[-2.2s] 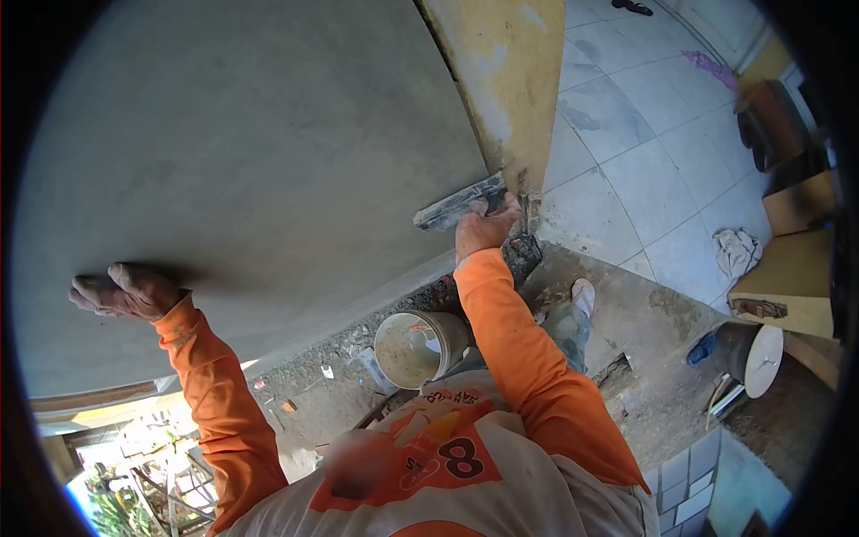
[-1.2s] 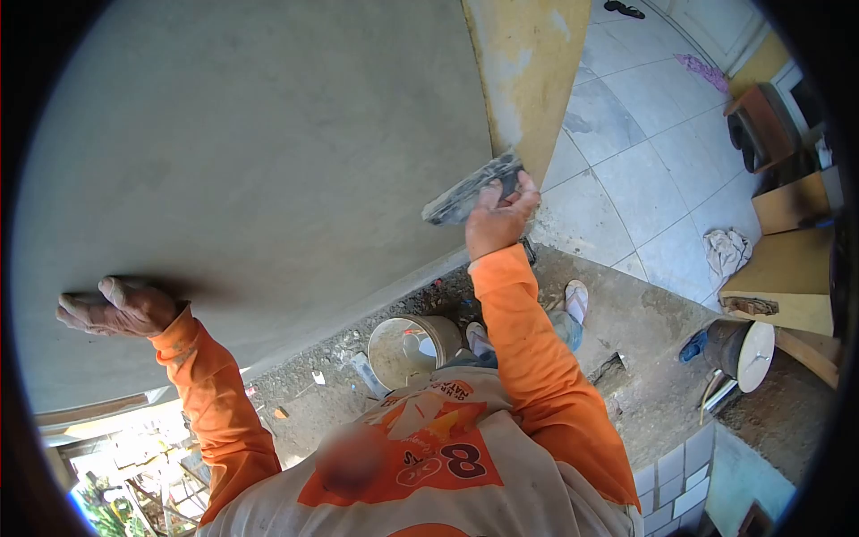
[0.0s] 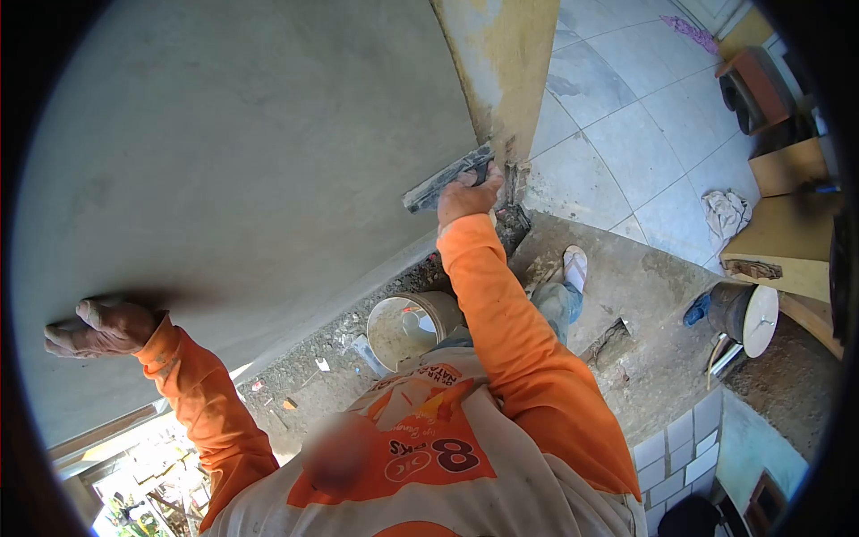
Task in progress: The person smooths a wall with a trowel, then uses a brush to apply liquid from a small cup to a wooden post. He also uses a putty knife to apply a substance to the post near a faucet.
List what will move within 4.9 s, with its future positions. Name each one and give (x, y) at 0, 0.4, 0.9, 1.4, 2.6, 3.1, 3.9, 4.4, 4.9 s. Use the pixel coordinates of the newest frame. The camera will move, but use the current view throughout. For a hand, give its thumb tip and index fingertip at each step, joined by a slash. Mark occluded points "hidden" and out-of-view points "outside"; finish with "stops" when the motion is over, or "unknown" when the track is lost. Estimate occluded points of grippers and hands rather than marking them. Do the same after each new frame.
rectangular finishing trowel with black handle: (450, 177) (432, 193) (437, 194) (429, 220) (477, 185) (418, 224) (519, 192) (507, 179) (582, 117)
left hand: (78, 294)/(51, 320) (80, 292)/(56, 308) (81, 288)/(55, 306) (84, 289)/(53, 307) (80, 301)/(55, 307) (78, 296)/(53, 307) (85, 283)/(53, 296) (87, 285)/(60, 292) (100, 277)/(89, 276)
right hand: (467, 173)/(485, 161) (452, 185)/(463, 172) (463, 180)/(462, 172) (458, 197)/(453, 193) (473, 207)/(490, 184) (430, 214)/(437, 215) (522, 168)/(511, 158) (508, 154)/(495, 142) (590, 90)/(567, 60)

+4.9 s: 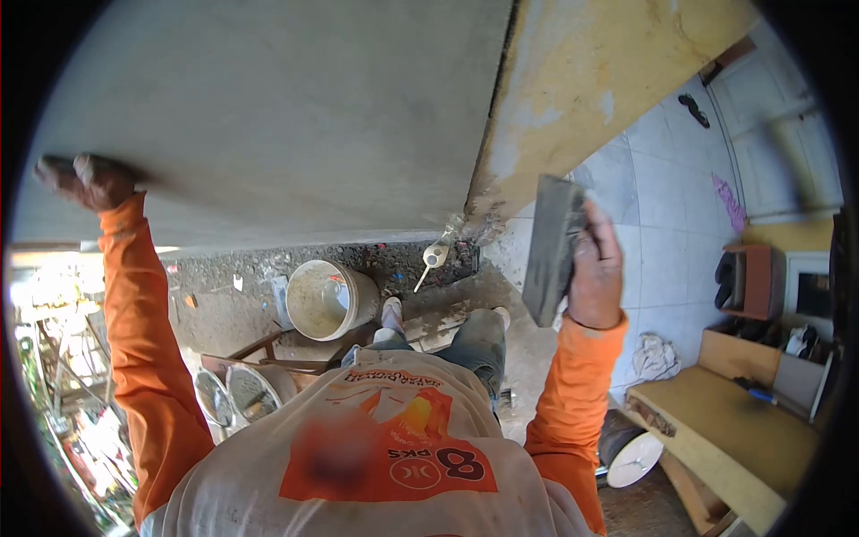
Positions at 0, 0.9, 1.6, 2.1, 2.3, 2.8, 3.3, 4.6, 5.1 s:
rectangular finishing trowel with black handle: (553, 248) (464, 222) (467, 226) (466, 217) (466, 217) (462, 218) (489, 235) (406, 217) (418, 213)
left hand: (95, 148)/(87, 140) (459, 423)/(441, 412) (455, 434)/(439, 422) stops
right hand: (576, 232)/(578, 196) (477, 229)/(475, 206) (479, 232)/(482, 210) (484, 224)/(487, 201) (481, 224)/(484, 202) (476, 226)/(481, 206) (494, 240)/(504, 223) (418, 223)/(444, 219) (429, 223)/(454, 221)

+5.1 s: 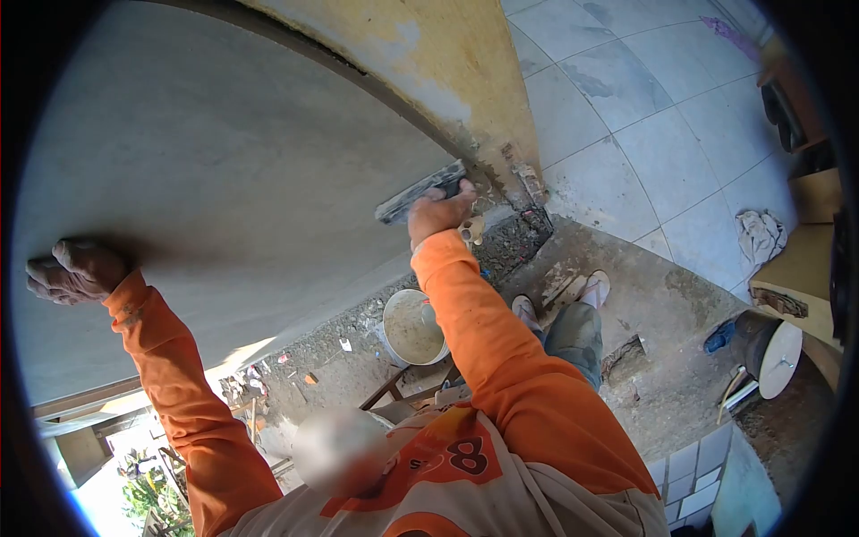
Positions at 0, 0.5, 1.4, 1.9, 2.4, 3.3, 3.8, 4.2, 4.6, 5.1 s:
rectangular finishing trowel with black handle: (421, 193) (381, 219) (455, 171) (471, 188) (484, 201) (453, 153) (466, 141) (400, 96) (454, 138) (464, 142)
right hand: (435, 197)/(461, 182) (414, 202)/(440, 185) (475, 165)/(458, 138) unknown

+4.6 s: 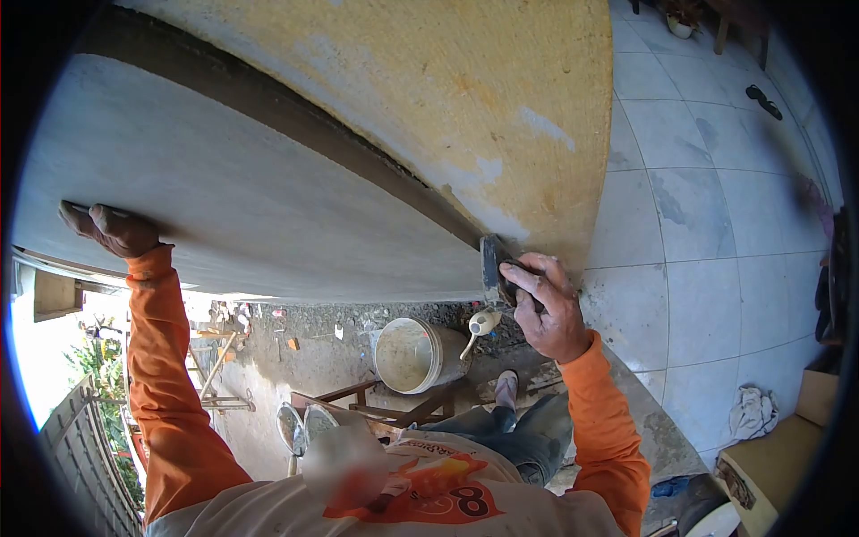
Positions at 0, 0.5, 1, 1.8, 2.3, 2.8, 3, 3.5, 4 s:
rectangular finishing trowel with black handle: (495, 271) (504, 275) (497, 272) (500, 273) (508, 278) (513, 278) (515, 284) (517, 288) (525, 284)
right hand: (529, 290)/(509, 263) (536, 294)/(520, 268) (532, 288)/(514, 266) (526, 290)/(509, 265) (527, 295)/(512, 275) (531, 294)/(520, 272) (533, 294)/(520, 275) (537, 298)/(526, 275) (543, 303)/(534, 284)

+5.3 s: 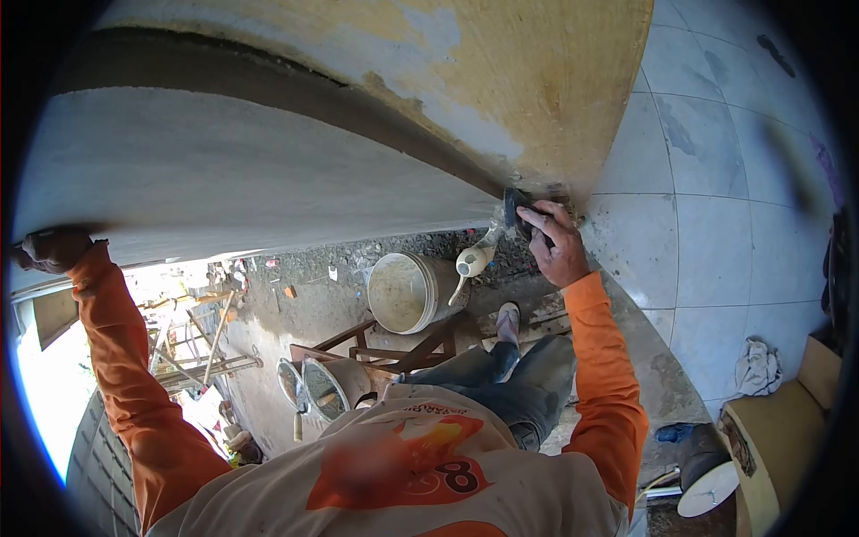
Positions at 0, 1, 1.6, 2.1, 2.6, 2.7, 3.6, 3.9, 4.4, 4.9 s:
rectangular finishing trowel with black handle: (515, 211) (532, 214) (533, 219) (571, 290) (536, 375) (498, 408) hidden hidden (402, 435) (373, 403)
right hand: (539, 228)/(523, 207) (549, 231)/(535, 209) (545, 235)/(530, 214) (588, 285)/(569, 276) (531, 422)/(495, 384) (481, 458)/(442, 417) unknown

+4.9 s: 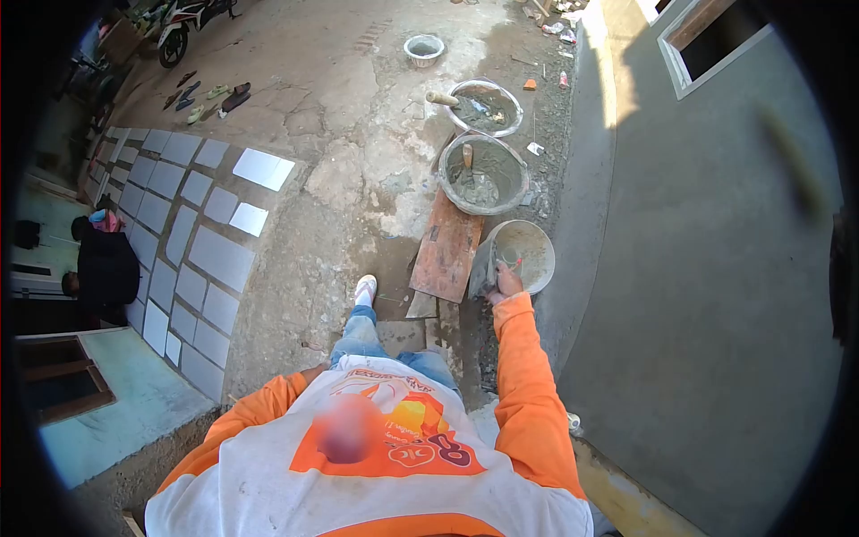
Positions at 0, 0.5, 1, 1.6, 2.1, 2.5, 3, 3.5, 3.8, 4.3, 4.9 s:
rectangular finishing trowel with black handle: (485, 271) (460, 176) stops
paintbrush with orange-tipped handle: (513, 267) (513, 267) (513, 267) (513, 267) (513, 250) (523, 258) (567, 239) (586, 246) (613, 254) (574, 278) (591, 352)
small clear plastic cup: (509, 255) (509, 255) (509, 255) (509, 255) (506, 249) (509, 254) (549, 230) (567, 218) (563, 235) (536, 264) (535, 250)
left hand: (331, 366)/(328, 367) (303, 244)/(300, 246) (339, 273)/(334, 252) (403, 329)/(396, 321) (412, 337)/(404, 330) (455, 326)/(453, 316) (544, 228)/(548, 209) (564, 213)/(571, 202) (562, 229)/(571, 225) (545, 261)/(555, 255) (535, 247)/(550, 244)
right hand: (495, 257)/(486, 253) (481, 155)/(492, 165) (402, 336)/(413, 346) (511, 265)/(512, 268) (512, 249)/(516, 252) (517, 255)/(516, 260) (561, 232)/(559, 235) (594, 239)/(592, 246) (619, 245)/(607, 248) (571, 264)/(576, 262) (598, 346)/(598, 334)

